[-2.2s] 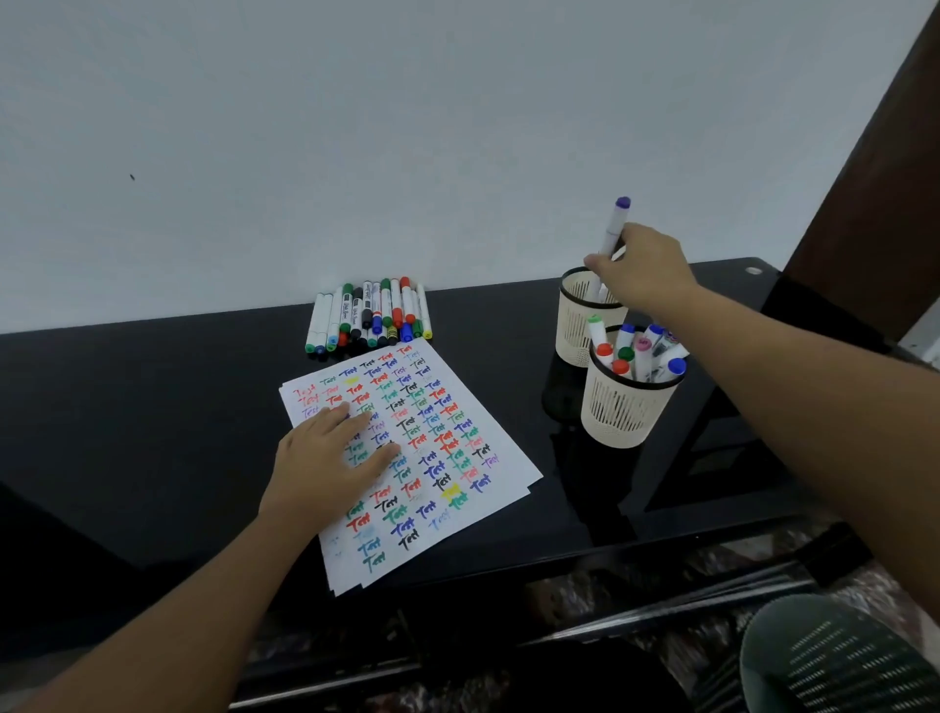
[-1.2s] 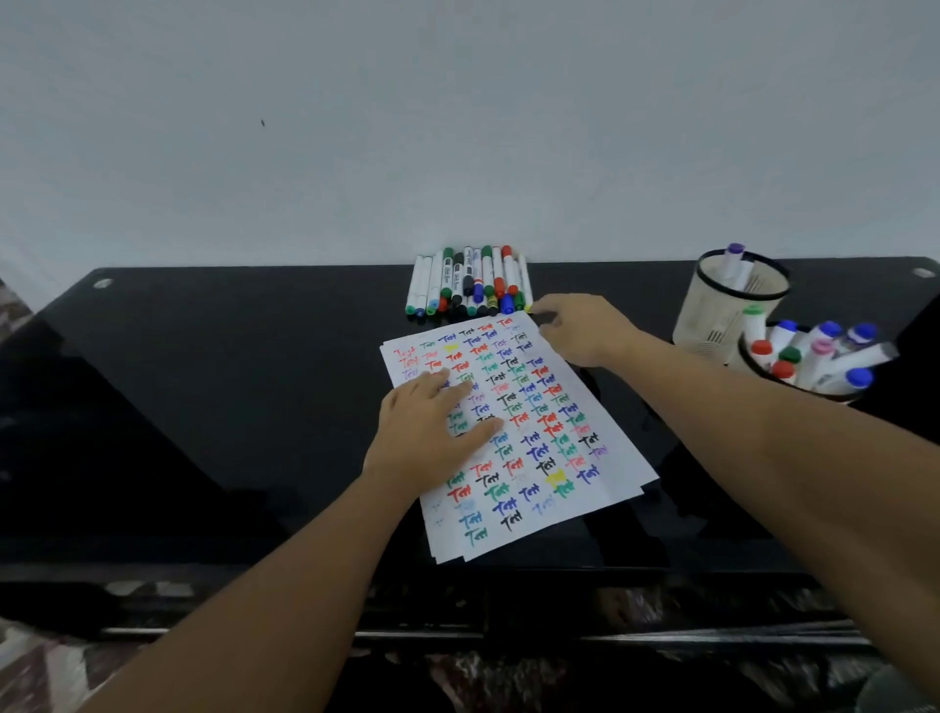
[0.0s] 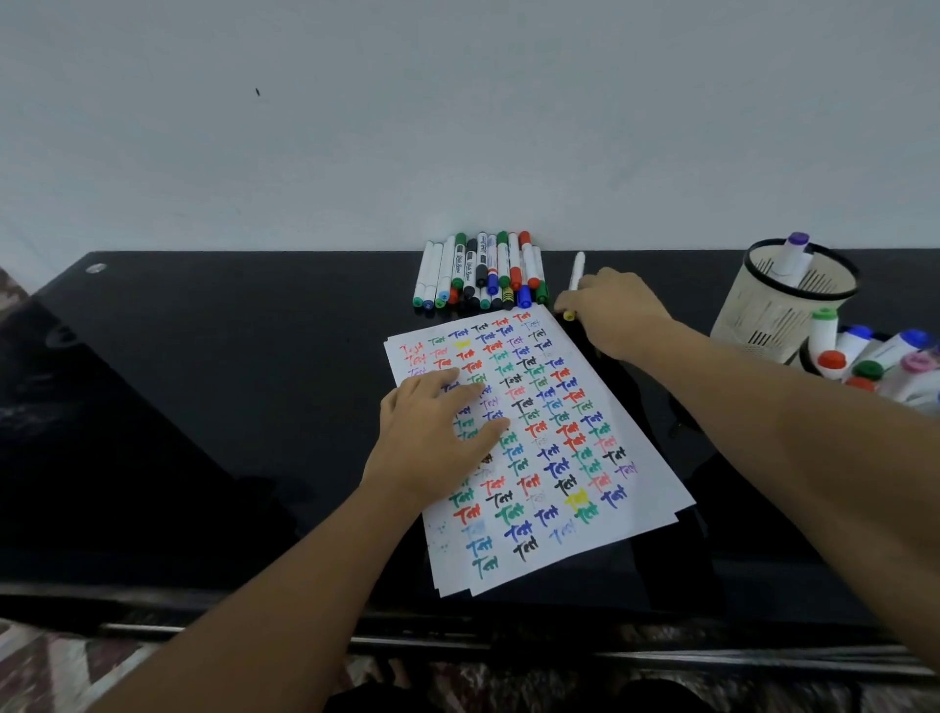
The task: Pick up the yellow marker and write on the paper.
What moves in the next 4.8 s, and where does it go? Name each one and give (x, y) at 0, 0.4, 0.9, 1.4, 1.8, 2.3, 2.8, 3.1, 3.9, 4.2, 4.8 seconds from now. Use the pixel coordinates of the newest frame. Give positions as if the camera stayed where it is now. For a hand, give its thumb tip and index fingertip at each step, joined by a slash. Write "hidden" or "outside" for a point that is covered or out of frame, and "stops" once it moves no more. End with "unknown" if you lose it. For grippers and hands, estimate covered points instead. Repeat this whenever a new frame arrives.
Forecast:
yellow marker: (574, 284) (553, 297) (524, 388) (516, 394) (619, 410) (708, 452) (741, 473) (733, 478) (730, 484) (732, 485) (743, 484)
white marker cap with yellow end: hidden hidden (511, 386) (485, 399) (486, 402) hidden hidden hidden hidden hidden hidden
left hand: (502, 415)/(481, 378) (501, 412)/(482, 378) (488, 403)/(476, 353) (475, 405)/(479, 385) (475, 406)/(471, 356) (556, 509)/(549, 434) stops
right hand: (588, 312)/(558, 298) (559, 300)/(552, 283) (521, 388)/(515, 371) (537, 395)/(537, 369) (623, 410)/(597, 382) (666, 444)/(644, 438) (681, 463)/(673, 473) (674, 469)/(669, 481) (669, 478)/(666, 486) (672, 478)/(670, 487) (683, 475)/(678, 486)

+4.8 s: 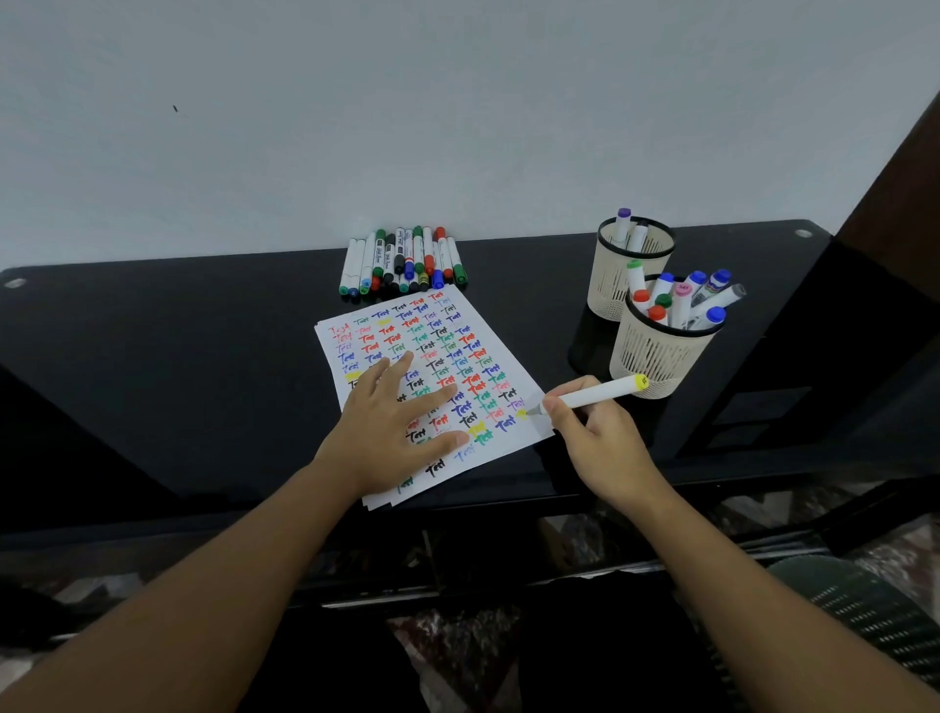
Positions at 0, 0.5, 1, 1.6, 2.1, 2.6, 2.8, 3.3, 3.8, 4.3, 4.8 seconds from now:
yellow marker: (592, 394) (591, 394) (591, 393) (538, 363) (486, 358) (471, 361) (467, 361) (464, 365) (444, 373) (458, 351) (472, 328)
white marker cap with yellow end: hidden hidden hidden (407, 374) (403, 371) (399, 369) (402, 369) (405, 368) (416, 374) (438, 346) (461, 317)
left hand: (460, 434)/(453, 384) (459, 433)/(452, 385) (459, 434)/(453, 385) (406, 373)/(413, 353) (394, 379)/(410, 358) (392, 375)/(397, 342) (394, 375)/(399, 341) (395, 375)/(401, 345) (407, 382)/(404, 341) (429, 387)/(409, 352) (435, 391)/(411, 354)
right hand: (551, 394)/(549, 403) (553, 393)/(552, 402) (553, 393)/(552, 402) (524, 373)/(512, 319) (477, 338)/(460, 315) (476, 363)/(461, 347) (472, 361)/(456, 344) (472, 365)/(454, 348) (444, 377)/(425, 342) (469, 343)/(434, 302) (470, 340)/(452, 296)

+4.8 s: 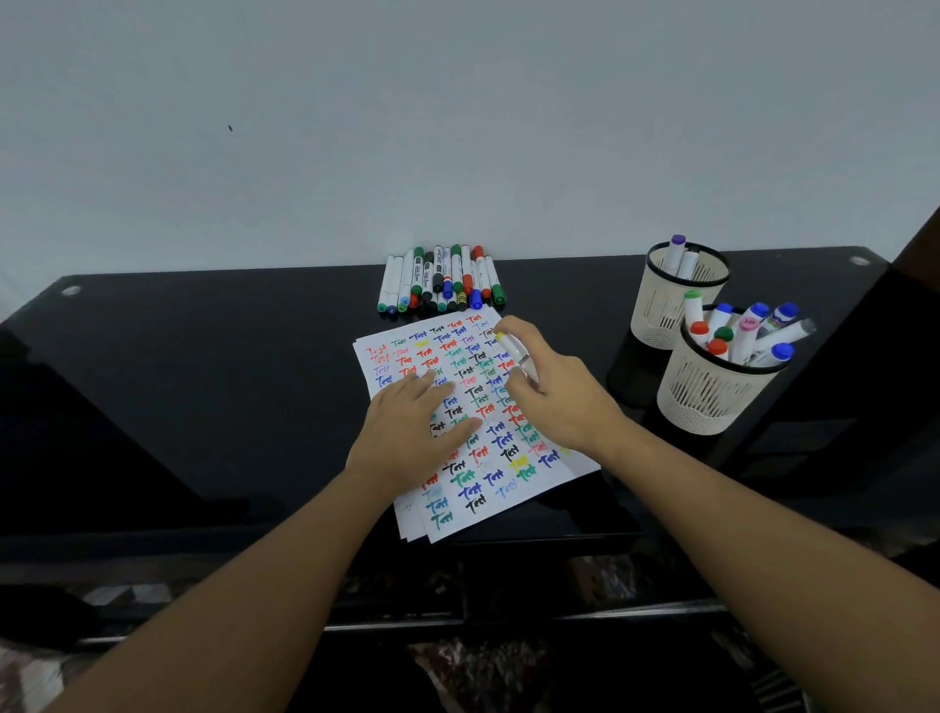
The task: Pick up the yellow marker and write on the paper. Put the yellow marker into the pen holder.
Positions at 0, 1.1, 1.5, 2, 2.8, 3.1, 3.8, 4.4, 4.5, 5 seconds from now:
yellow marker: (517, 354) (524, 347) (521, 323) (527, 330) (522, 337) (545, 302) (727, 181) (693, 261) stops
white marker cap with yellow end: (507, 343) (520, 340) (515, 316) (524, 326) (542, 268) (549, 247) (754, 126) (724, 195) (719, 205) (699, 252)
left hand: (476, 417)/(450, 377) (475, 416)/(450, 377) (476, 417)/(450, 378) (474, 415)/(450, 382) (466, 410)/(450, 381) (467, 410)/(451, 381) (469, 410)/(450, 380) (470, 411)/(451, 379) (470, 411)/(452, 380) (456, 400)/(432, 354)
right hand: (515, 367)/(498, 321) (497, 343)/(504, 325) (507, 328)/(500, 299) (515, 325)/(514, 317) (524, 345)/(530, 345) (535, 307)/(528, 342) (713, 180)/(723, 186) (693, 225)/(722, 213) (689, 217)/(714, 211) (516, 288)/(513, 290)

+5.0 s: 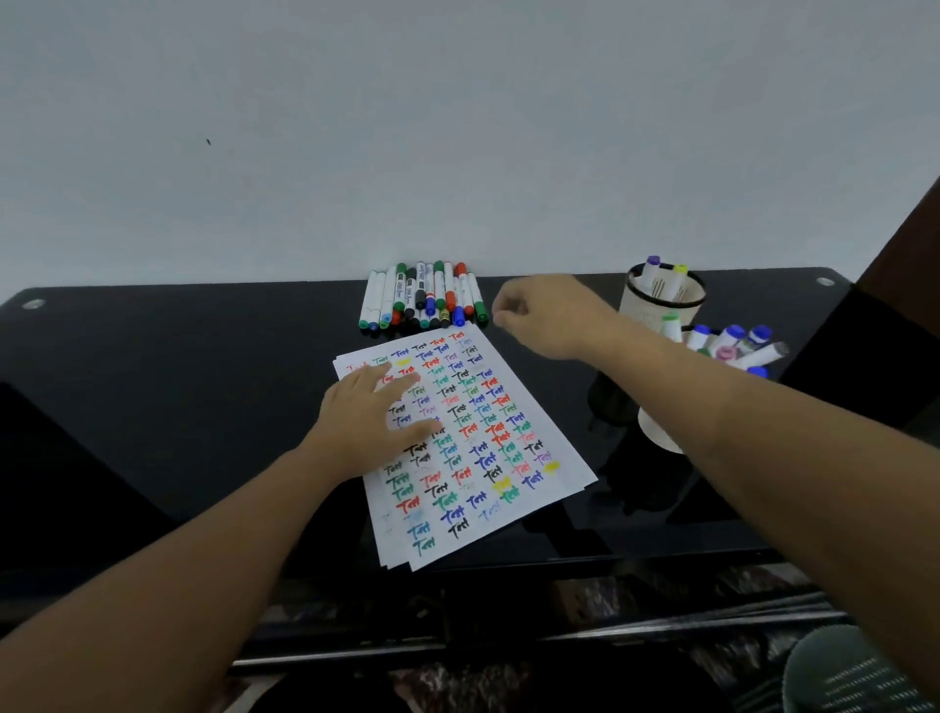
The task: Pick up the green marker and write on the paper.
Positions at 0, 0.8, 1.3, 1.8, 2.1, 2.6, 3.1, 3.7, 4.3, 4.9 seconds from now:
green marker: (477, 298) (473, 295) (504, 299) (458, 322) (420, 380) (441, 376) (486, 374) (468, 419) (470, 426) (513, 330)
green marker cap: (482, 315) hidden hidden (453, 321) (410, 380) (406, 384) (394, 381) (366, 377) (365, 385) (363, 392)
left hand: (438, 420)/(414, 373) (427, 418)/(408, 373) (427, 417)/(407, 373) (421, 407)/(402, 366) (402, 399)/(393, 367) (393, 397)/(393, 378) (389, 393)/(382, 386) (367, 383)/(356, 381) (367, 391)/(354, 369) (404, 397)/(384, 372)
right hand: (498, 308)/(495, 310) (488, 327)/(473, 313) (520, 329)/(486, 311) (457, 324)/(450, 313) (409, 378)/(404, 368) (440, 370)/(433, 350) (489, 377)/(482, 352) (470, 418)/(465, 394) (467, 428)/(464, 399) (493, 324)/(481, 329)

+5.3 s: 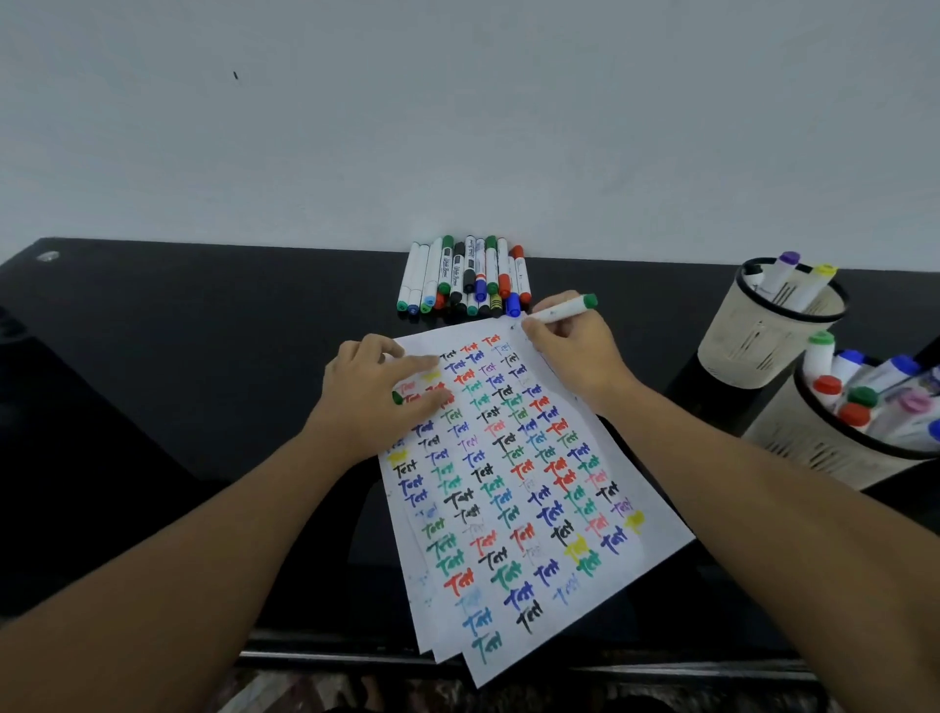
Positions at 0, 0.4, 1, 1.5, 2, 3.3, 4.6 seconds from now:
green marker: (558, 312) (557, 313) (549, 313) (554, 312) (554, 313) (542, 313) (443, 392)
left hand: (448, 389)/(433, 357) (447, 389)/(433, 358) (447, 388)/(431, 357) (447, 388)/(432, 357) (447, 388)/(432, 357) (414, 353)/(386, 313) (398, 406)/(408, 385)
right hand: (526, 317)/(530, 315) (525, 313)/(524, 320) (517, 318)/(520, 324) (523, 316)/(524, 319) (523, 315)/(524, 324) (542, 335)/(532, 284) (452, 396)/(437, 375)

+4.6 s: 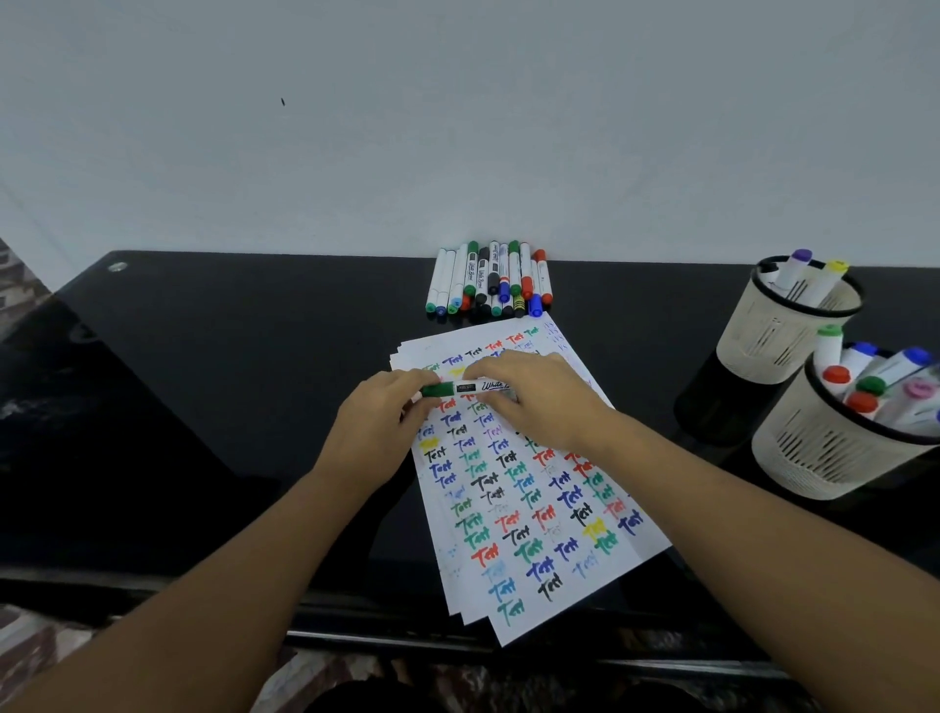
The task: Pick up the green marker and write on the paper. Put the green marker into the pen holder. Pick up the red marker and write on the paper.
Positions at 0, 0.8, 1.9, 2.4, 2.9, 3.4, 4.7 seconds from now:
green marker: (470, 387) (483, 383) (578, 330) (709, 240) (834, 238) (772, 279) (772, 279)
green marker cap: (436, 390) (465, 378) (558, 368) (692, 280) (819, 279) hidden hidden
left hand: (428, 399)/(438, 379) (447, 401)/(426, 367) (490, 425)/(468, 373) (499, 436)/(470, 381) (503, 439)/(470, 379) (505, 440)/(471, 379) (478, 417)/(463, 367)
right hand: (478, 389)/(464, 370) (482, 384)/(445, 354) (568, 327)/(571, 354) (722, 242)/(724, 245) (848, 232)/(867, 238) (818, 234)/(836, 229) (557, 306)/(549, 292)

